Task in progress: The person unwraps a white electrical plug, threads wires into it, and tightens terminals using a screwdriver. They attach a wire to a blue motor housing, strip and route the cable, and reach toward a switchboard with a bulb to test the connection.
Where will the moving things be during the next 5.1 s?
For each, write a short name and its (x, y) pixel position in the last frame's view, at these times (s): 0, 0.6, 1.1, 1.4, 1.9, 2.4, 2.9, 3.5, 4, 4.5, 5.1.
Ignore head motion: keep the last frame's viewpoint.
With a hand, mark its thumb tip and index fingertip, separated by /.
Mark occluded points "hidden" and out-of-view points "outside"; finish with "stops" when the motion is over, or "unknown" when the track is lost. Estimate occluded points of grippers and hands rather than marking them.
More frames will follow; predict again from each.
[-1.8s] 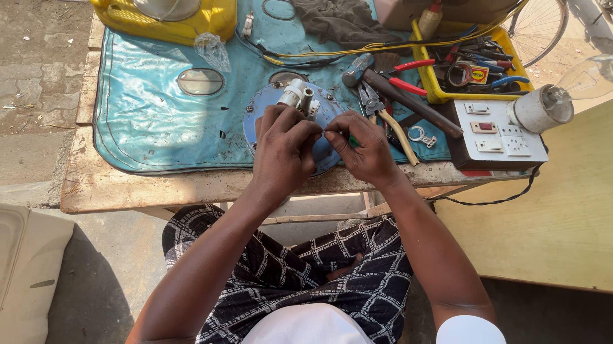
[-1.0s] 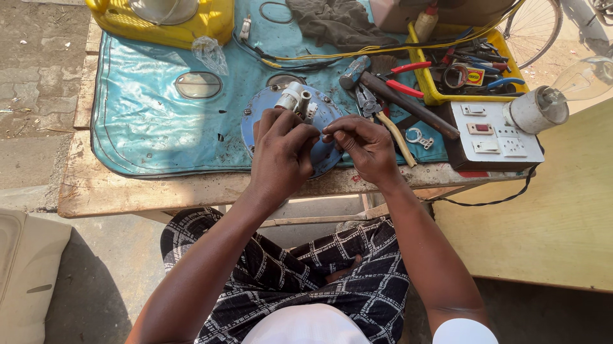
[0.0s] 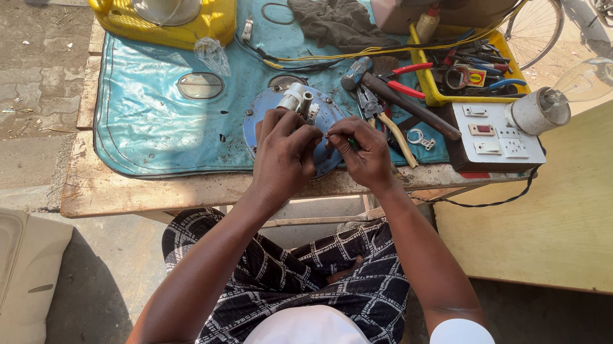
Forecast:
yellow and black test cable with white plug: (374, 52) (374, 52) (374, 52) (374, 52) (374, 52) (374, 52) (363, 58) (458, 67) outside (383, 203) (383, 223)
left hand: (313, 144)/(318, 137) (317, 142)/(320, 133) (316, 140)/(320, 132) (315, 140)/(320, 133) (316, 141)/(322, 133) (316, 139)/(322, 126) (230, 252)/(205, 237) (236, 265)/(216, 253) (440, 254)/(436, 172) (367, 161)/(385, 170) (286, 223)/(293, 218)
right hand: (331, 138)/(330, 134) (331, 132)/(335, 128) (336, 138)/(329, 135) (330, 142)/(326, 135) (328, 139)/(329, 134) (332, 133)/(334, 124) (319, 76)/(319, 55) unknown

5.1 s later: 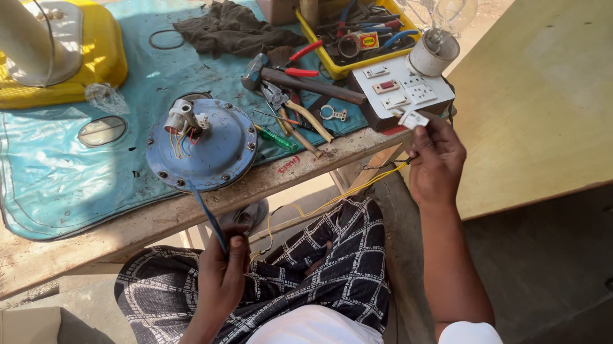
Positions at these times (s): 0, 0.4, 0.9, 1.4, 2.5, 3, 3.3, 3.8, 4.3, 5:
yellow and black test cable with white plug: (321, 206) (334, 198) (326, 196) (293, 211) (271, 222) (271, 222) (269, 226) stops
left hand: (240, 237)/(247, 230) (150, 274)/(155, 262) (163, 277)/(172, 264) (228, 263)/(228, 251) (212, 239)/(208, 226) (211, 236)/(206, 224) (211, 234)/(206, 224) (200, 237)/(190, 225) (203, 161)/(198, 150) (211, 163)/(208, 153)
right hand: (419, 129)/(418, 116) (437, 74)/(446, 67) (415, 81)/(425, 73) (280, 251)/(275, 235) (278, 192)/(275, 181) (278, 194)/(275, 182) (277, 196)/(274, 184) (312, 182)/(308, 175) (307, 174)/(302, 173) (300, 175)/(295, 173)

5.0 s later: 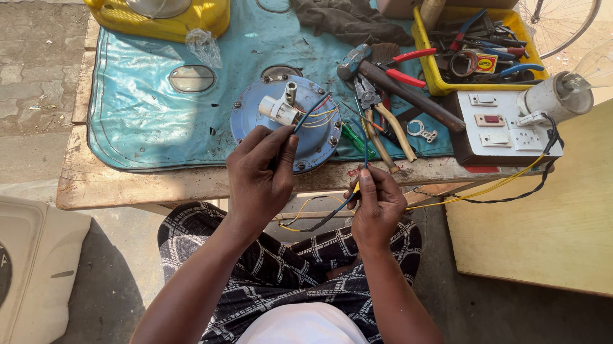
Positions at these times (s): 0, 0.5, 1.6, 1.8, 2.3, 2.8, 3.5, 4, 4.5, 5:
yellow and black test cable with white plug: (326, 218) (324, 217) (322, 221) (323, 219) (321, 220) (321, 220) (321, 220) (321, 219) (321, 218) (359, 199)
left hand: (294, 138)/(294, 127) (293, 139)/(294, 129) (289, 150)/(290, 139) (287, 144)/(287, 135) (291, 147)/(292, 136) (289, 148)/(290, 137) (285, 145)/(285, 133) (277, 146)/(277, 136) (247, 147)/(245, 136) (283, 206)/(296, 193)
right hand: (365, 174)/(360, 170) (361, 173)/(355, 171) (361, 179)/(355, 175) (360, 179)/(354, 174) (356, 176)/(350, 173) (355, 177)/(348, 173) (354, 175)/(347, 171) (354, 175)/(347, 171) (355, 175)/(349, 172) (298, 218)/(302, 207)

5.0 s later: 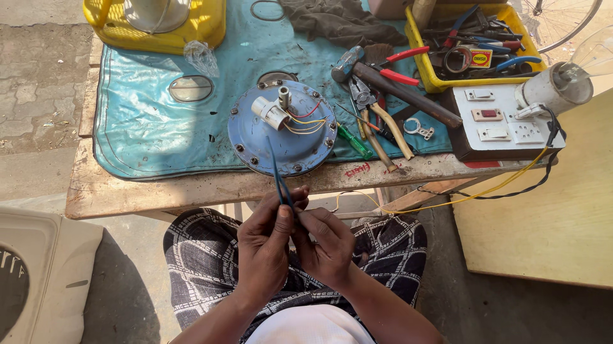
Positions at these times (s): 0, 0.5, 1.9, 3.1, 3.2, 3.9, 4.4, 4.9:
yellow and black test cable with white plug: (359, 201) (369, 209) (360, 207) (359, 206) (359, 207) (359, 205) (358, 211) (336, 214)
left hand: (284, 210)/(296, 196) (307, 138)/(288, 125) (288, 131)/(279, 141) (283, 126)/(282, 124) (284, 126)/(282, 123) (273, 139)/(274, 132) (296, 221)/(306, 207) (268, 199)/(270, 183)
right hand: (300, 221)/(304, 211) (318, 127)/(313, 118) (300, 125)/(302, 117) (296, 128)/(296, 121) (296, 129)/(296, 120) (305, 139)/(307, 131) (295, 237)/(291, 221) (367, 170)/(361, 162)

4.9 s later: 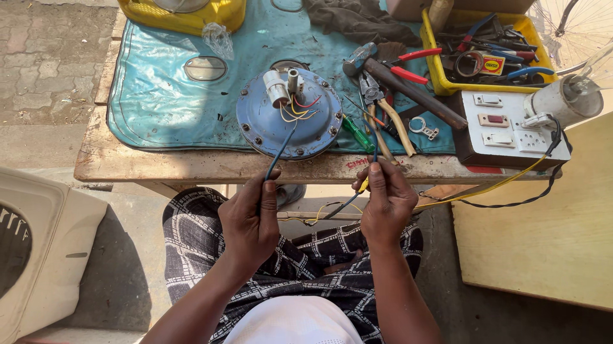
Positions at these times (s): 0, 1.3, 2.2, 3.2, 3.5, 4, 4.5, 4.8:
yellow and black test cable with white plug: (340, 207) (336, 203) (336, 202) (376, 213) (389, 206) (375, 204) (348, 201) (377, 34)
left hand: (274, 184)/(278, 170) (305, 178)/(302, 166) (295, 171)/(294, 157) (292, 218)/(304, 213) (299, 222)/(309, 218) (371, 202)/(383, 205) (138, 36)/(150, 63) outside
right hand: (375, 168)/(370, 159) (355, 154)/(352, 144) (357, 151)/(353, 143) (420, 191)/(431, 180) (544, 117)/(551, 129) (389, 218)/(401, 203) (481, 248)/(489, 249) (517, 69)/(553, 57)

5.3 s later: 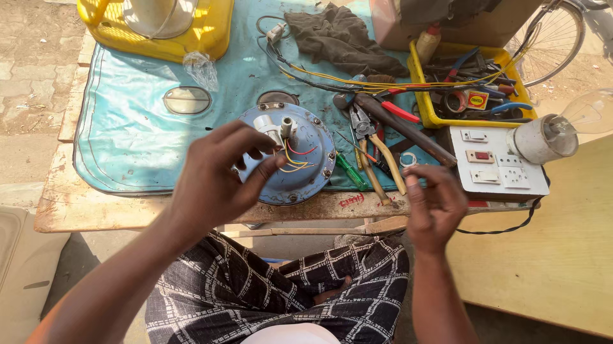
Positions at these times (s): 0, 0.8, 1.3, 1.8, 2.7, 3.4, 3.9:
left hand: (276, 153)/(266, 141) (287, 158)/(292, 145) (284, 170)/(290, 147) (288, 167)/(292, 154) (299, 164)/(293, 148) (320, 184)/(281, 168) (246, 141)/(248, 137)
right hand: (413, 171)/(416, 164) (300, 156)/(304, 149) (298, 154)/(301, 146) (301, 160)/(302, 144) (309, 143)/(307, 133) (317, 137)/(317, 129) (313, 154)/(318, 147)

